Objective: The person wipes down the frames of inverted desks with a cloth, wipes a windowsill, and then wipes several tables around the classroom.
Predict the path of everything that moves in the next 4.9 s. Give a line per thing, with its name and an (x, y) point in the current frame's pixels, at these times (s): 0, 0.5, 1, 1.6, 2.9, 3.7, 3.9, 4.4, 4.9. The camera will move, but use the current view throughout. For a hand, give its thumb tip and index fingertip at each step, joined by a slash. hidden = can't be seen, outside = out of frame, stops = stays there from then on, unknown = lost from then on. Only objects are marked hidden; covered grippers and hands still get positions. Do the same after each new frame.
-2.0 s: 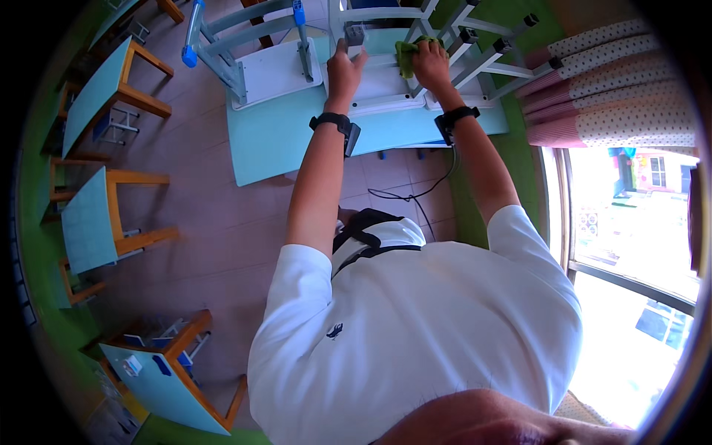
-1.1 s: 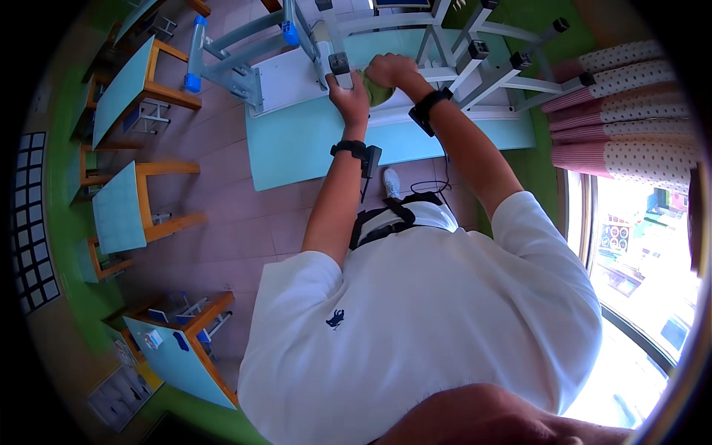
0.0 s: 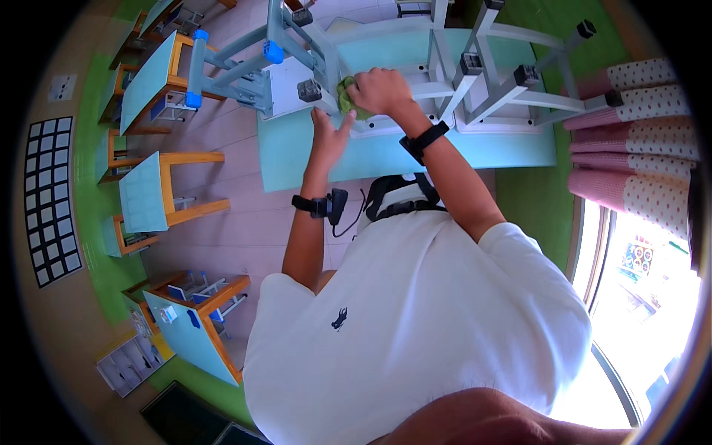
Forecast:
green cloth: (352, 98) (350, 96) (362, 90) (427, 89) (409, 135) (412, 138) (438, 133) (418, 129) (440, 140)
left hand: (355, 113)/(329, 98) (347, 115)/(324, 94) (344, 114)/(326, 96) (347, 110)/(326, 94) (348, 110)/(329, 93) (349, 111)/(330, 93) (348, 113)/(328, 93) (351, 112)/(331, 92) (376, 170)/(376, 151)
right hand: (354, 85)/(369, 91) (352, 106)/(354, 91) (382, 100)/(367, 87) (440, 113)/(440, 104) (421, 151)/(423, 136) (418, 145)/(420, 139) (441, 133)/(447, 132) (419, 140)/(424, 140) (441, 134)/(447, 135)

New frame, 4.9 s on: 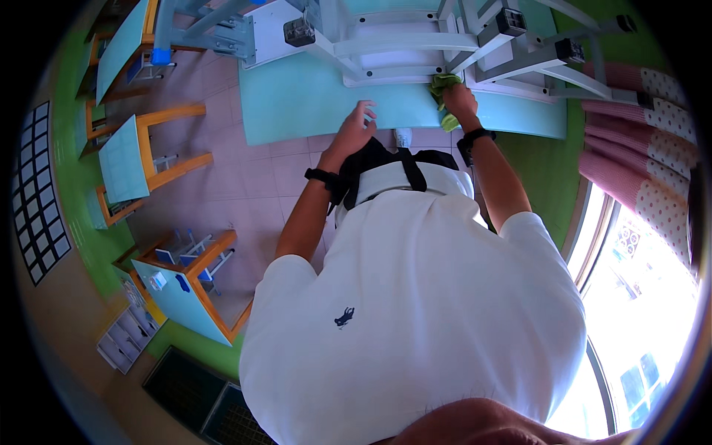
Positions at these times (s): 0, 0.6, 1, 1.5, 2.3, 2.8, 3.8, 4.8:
green cloth: (444, 96) (370, 99) (363, 96) (359, 58) (362, 70) (359, 83) (301, 76) (270, 124)
left hand: (373, 124)/(374, 104) (366, 118)/(362, 91) (349, 95)/(340, 90) (358, 58)/(357, 55) (361, 73)/(362, 68) (353, 86)/(359, 78) (300, 91)/(290, 81) (273, 142)/(261, 124)
right hand: (446, 89)/(451, 91) (359, 117)/(363, 110) (399, 85)/(403, 69) (392, 103)/(409, 89) (390, 99)/(407, 88) (389, 97)/(406, 87) (374, 136)/(377, 133) (273, 143)/(275, 140)

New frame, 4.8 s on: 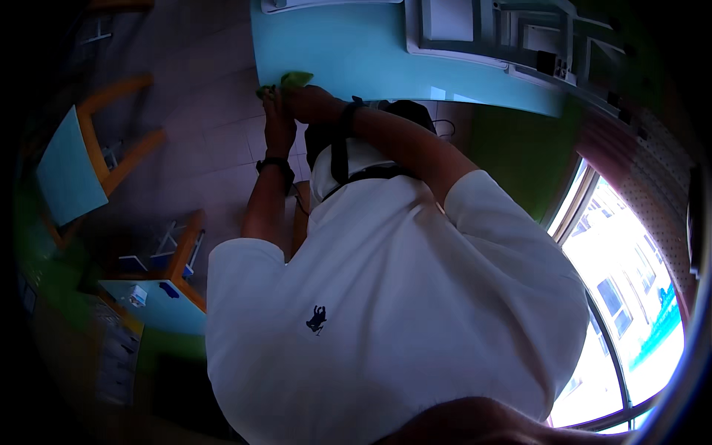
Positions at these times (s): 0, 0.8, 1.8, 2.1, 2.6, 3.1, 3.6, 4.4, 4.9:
green cloth: (287, 83) (412, 72) (398, 70) (472, 78) (431, 78) (479, 84) (451, 63) (521, 87) (529, 89)
left hand: (289, 106)/(275, 84) (399, 90)/(413, 67) (389, 83)/(396, 61) (463, 81)/(470, 71) (419, 84)/(423, 71) (421, 89)/(427, 70) (431, 71)/(437, 63) (428, 82)/(414, 57) (561, 86)/(550, 59)
right hand: (294, 107)/(295, 103) (397, 95)/(402, 86) (396, 92)/(397, 86) (467, 93)/(471, 87) (433, 91)/(436, 66) (483, 85)/(479, 78) (444, 79)/(440, 69) (510, 93)/(519, 80) (523, 100)/(530, 86)

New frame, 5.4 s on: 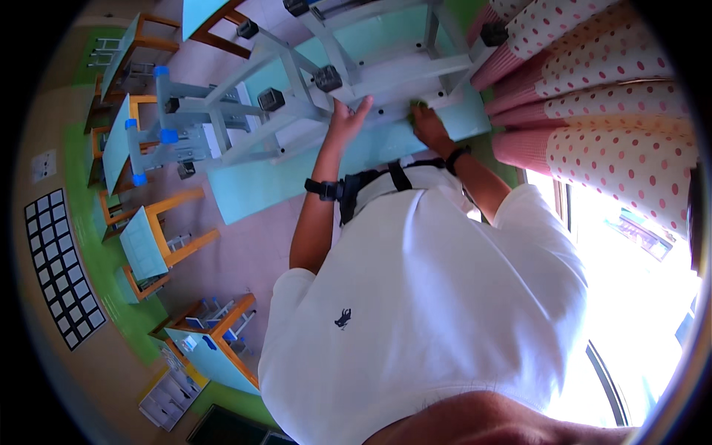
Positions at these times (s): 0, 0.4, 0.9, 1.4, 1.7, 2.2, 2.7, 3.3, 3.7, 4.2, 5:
green cloth: (417, 110) (434, 120) (436, 118) (388, 130) (354, 121) (360, 125) (383, 95) (378, 133) (368, 105) (381, 88) (382, 89)
white stool with black feet: (389, 61) (389, 61) (389, 61) (389, 61) (389, 61) (402, 60) (407, 61) (400, 66) (392, 70) (390, 68) (384, 69)
left hand: (374, 99)/(353, 78) (371, 115)/(346, 91) (391, 154)/(389, 133) (390, 136)/(386, 122) (355, 123)/(346, 110) (364, 128)/(362, 123) (387, 98)/(379, 88) (375, 146)/(373, 133) (378, 111)/(370, 101) (376, 102)/(372, 88) (380, 100)/(371, 89)
right hand: (419, 128)/(416, 112) (429, 134)/(426, 117) (429, 126)/(435, 108) (403, 130)/(398, 110) (382, 98)/(376, 73) (382, 107)/(381, 97) (403, 115)/(407, 106) (406, 114)/(406, 103) (406, 113)/(407, 102) (404, 112)/(406, 102) (402, 114)/(401, 103)

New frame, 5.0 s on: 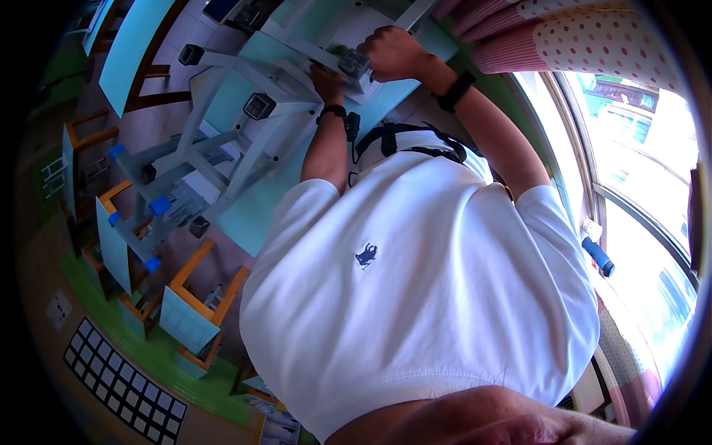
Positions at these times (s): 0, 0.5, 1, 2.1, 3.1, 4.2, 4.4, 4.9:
green cloth: (335, 56) (352, 84) (337, 70) (358, 98) (374, 101) (362, 115) (371, 114) (463, 104)
white stool with black feet: (339, 31) (347, 34) (346, 35) (338, 48) (345, 45) (337, 53) (337, 51) (353, 26)
left hand: (339, 67)/(324, 61) (361, 90)/(352, 80) (345, 72)/(337, 65) (358, 105)/(351, 94) (370, 109)/(366, 93) (355, 128)/(351, 117) (363, 126)/(358, 113) (423, 100)/(423, 84)
right hand: (380, 66)/(374, 55) (382, 64)/(380, 53) (383, 64)/(382, 52) (383, 66)/(382, 55) (382, 67)/(379, 56) (360, 57)/(357, 50) (353, 56)/(347, 47) (409, 88)/(416, 67)

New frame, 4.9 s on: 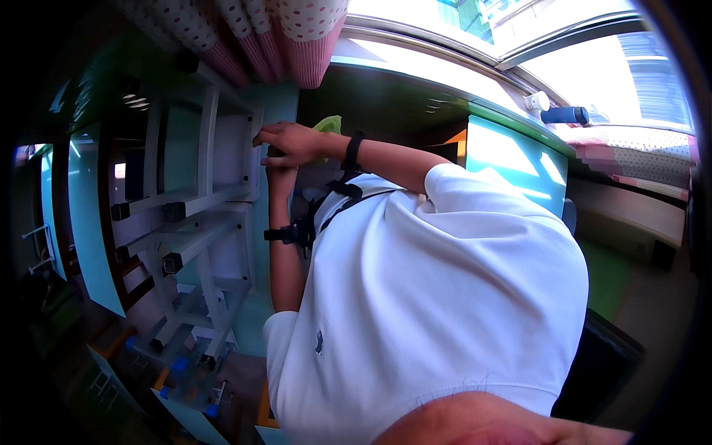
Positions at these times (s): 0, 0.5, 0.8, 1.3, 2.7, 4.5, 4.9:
green cloth: (327, 127) (389, 85) (474, 92) (408, 70) (392, 67) (409, 77) (421, 80)
pink polka-dot curtain: (261, 36) (261, 36) (261, 36) (261, 36) (181, 25) (258, 67) (254, 52)
left hand: (297, 154)/(288, 143) (381, 88)/(372, 76) (452, 86)/(443, 79) (389, 80)/(375, 84) (267, 37)/(246, 29) (314, 40)/(292, 31) (323, 40)/(296, 29)
right hand: (267, 161)/(259, 142) (406, 101)/(409, 105) (483, 89)/(475, 93) (401, 79)/(400, 59) (377, 86)/(381, 57) (405, 76)/(418, 74) (416, 80)/(422, 71)

